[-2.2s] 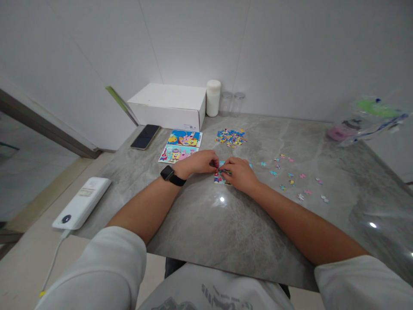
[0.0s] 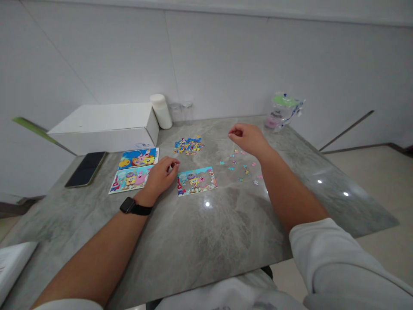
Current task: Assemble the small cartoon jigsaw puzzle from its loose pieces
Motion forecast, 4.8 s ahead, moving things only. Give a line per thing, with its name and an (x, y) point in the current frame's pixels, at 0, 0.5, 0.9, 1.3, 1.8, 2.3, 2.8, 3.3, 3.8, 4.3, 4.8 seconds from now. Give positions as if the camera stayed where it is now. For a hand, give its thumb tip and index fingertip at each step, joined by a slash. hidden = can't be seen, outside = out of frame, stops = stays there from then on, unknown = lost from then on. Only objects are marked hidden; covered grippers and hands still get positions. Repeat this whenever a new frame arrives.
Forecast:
turquoise puzzle piece: (221, 163) (223, 162) (220, 163) (212, 163) (208, 166) (208, 166) (206, 169) (211, 164) (206, 166) (201, 170) (204, 170)
left hand: (177, 165)/(179, 165) (177, 167)/(180, 165) (178, 168)/(182, 166) (184, 172)/(188, 172) (188, 176)/(191, 176) (188, 177)/(192, 177) (190, 180)/(195, 179) (194, 182)/(199, 178) (179, 170)/(186, 163) (182, 174)/(191, 171) (185, 176)/(193, 173)
right hand: (230, 136)/(229, 136) (223, 164)/(223, 162) (224, 165)/(221, 164) (214, 163)/(212, 162) (209, 168)/(208, 167) (210, 167)/(207, 167) (208, 171)/(206, 170) (216, 164)/(212, 163) (210, 167)/(207, 167) (204, 170)/(202, 170) (209, 169)/(206, 169)

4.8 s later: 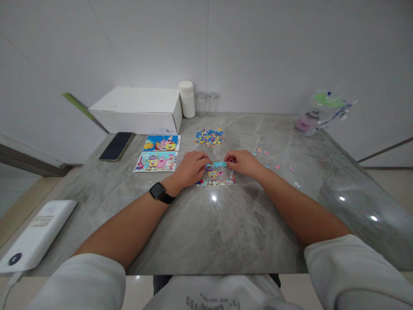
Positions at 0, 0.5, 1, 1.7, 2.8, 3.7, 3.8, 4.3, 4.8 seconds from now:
turquoise puzzle piece: (225, 164) (223, 165) (224, 164) (223, 165) (242, 158) stops
pink and blue puzzle piece: (291, 169) (291, 169) (291, 169) (291, 169) (291, 169) (291, 169) (291, 169) (291, 168) (278, 155)
left hand: (205, 167)/(212, 165) (212, 174)/(218, 171) (213, 175)/(218, 172) (214, 177)/(219, 173) (213, 174)/(217, 169) (206, 163)/(210, 162) stops
right hand: (229, 164)/(225, 164) (225, 165)/(223, 165) (229, 166)/(225, 166) (227, 167)/(224, 166) (246, 154)/(244, 154) (299, 138)/(301, 139) (300, 144)/(302, 144) (295, 174)/(290, 171) (278, 156)/(277, 156)

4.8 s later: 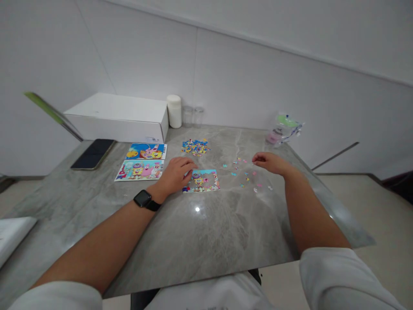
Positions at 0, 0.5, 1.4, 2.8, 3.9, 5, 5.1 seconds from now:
pink and blue puzzle piece: (254, 163) (208, 166) (204, 172) (205, 172) (204, 172) hidden hidden
left hand: (192, 171)/(197, 169) (196, 176)/(201, 174) (201, 187)/(206, 185) (200, 189)/(206, 187) (202, 189)/(206, 185) (184, 191)/(187, 179) (184, 191)/(187, 179)
right hand: (254, 164)/(253, 164) (207, 167)/(209, 166) (208, 174)/(204, 174) (207, 173)/(205, 173) (205, 174)/(204, 171) (217, 187)/(211, 175) (217, 187)/(211, 175)

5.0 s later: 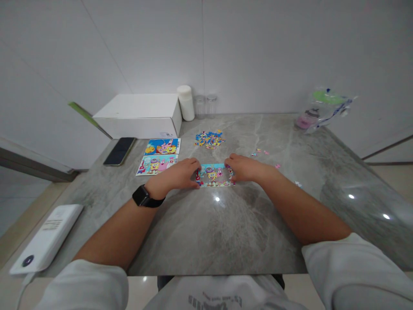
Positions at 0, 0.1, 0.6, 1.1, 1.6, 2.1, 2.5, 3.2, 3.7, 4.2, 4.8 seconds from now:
pink and white puzzle piece: hidden hidden hidden hidden hidden (279, 185) (279, 185) (274, 181) (268, 178) (224, 157) (217, 169)
left hand: (198, 185)/(200, 174) (198, 185)/(200, 174) (200, 185)/(202, 172) (200, 183)/(204, 169) (204, 177)/(206, 166) (203, 162)/(205, 161) (201, 159)/(203, 159) (202, 160)/(205, 159) (205, 163)/(208, 161) (207, 166)/(209, 164) (216, 175)/(217, 172)
right hand: (233, 181)/(226, 168) (232, 181)/(226, 169) (233, 181)/(224, 169) (231, 182)/(222, 168) (228, 174)/(223, 164) (269, 148)/(266, 144) (284, 180)/(280, 178) (279, 189)/(277, 188) (274, 186)/(274, 185) (224, 161)/(223, 156) (215, 173)/(213, 162)

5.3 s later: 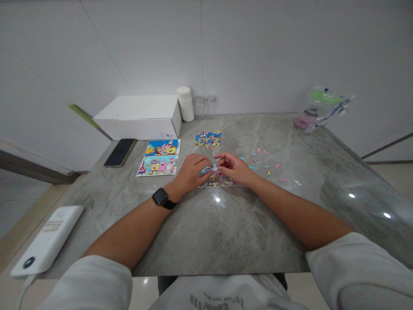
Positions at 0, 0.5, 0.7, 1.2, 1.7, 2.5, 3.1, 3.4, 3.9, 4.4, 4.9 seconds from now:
pink and white puzzle piece: (215, 166) (216, 166) (215, 165) (215, 168) (225, 168) (231, 168) stops
left hand: (214, 172)/(212, 168) (213, 171)/(216, 165) (213, 168)/(213, 167) (214, 170)/(213, 172) (216, 173)/(216, 174) (218, 181)/(221, 179) (221, 187)/(227, 183) (221, 189)/(229, 183) (222, 191)/(228, 184) (222, 192)/(230, 184) (217, 179)/(219, 178)
right hand: (216, 170)/(213, 160) (215, 173)/(213, 162) (215, 171)/(214, 162) (214, 174)/(211, 164) (228, 173)/(224, 172) (235, 169)/(232, 170) (229, 171)/(226, 172) (232, 168)/(230, 167) (230, 171)/(230, 170) stops

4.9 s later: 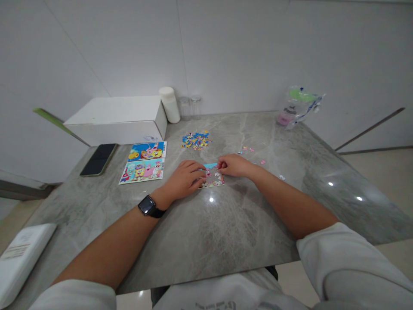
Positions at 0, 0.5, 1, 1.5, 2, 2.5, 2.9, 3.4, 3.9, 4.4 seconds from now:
pale blue and white puzzle piece: (282, 177) (282, 177) (282, 177) (281, 177) (257, 154) (202, 160) (198, 165) (199, 166) (201, 167) (217, 172)
left hand: (205, 180)/(207, 178) (203, 176)/(205, 175) (201, 173)/(203, 171) (201, 174)/(203, 172) (200, 171)/(201, 168) (198, 165)/(197, 166) (198, 166)/(196, 170) (200, 168)/(198, 171) (202, 170)/(201, 174) (215, 191)/(217, 189)
right hand: (221, 171)/(218, 170) (252, 142)/(250, 142) (286, 155)/(286, 155) (283, 180)/(281, 178) (262, 156)/(259, 154) (203, 165)/(206, 160) (201, 170)/(202, 166) (198, 169)/(202, 168) (201, 170)/(203, 168) (221, 174)/(219, 174)

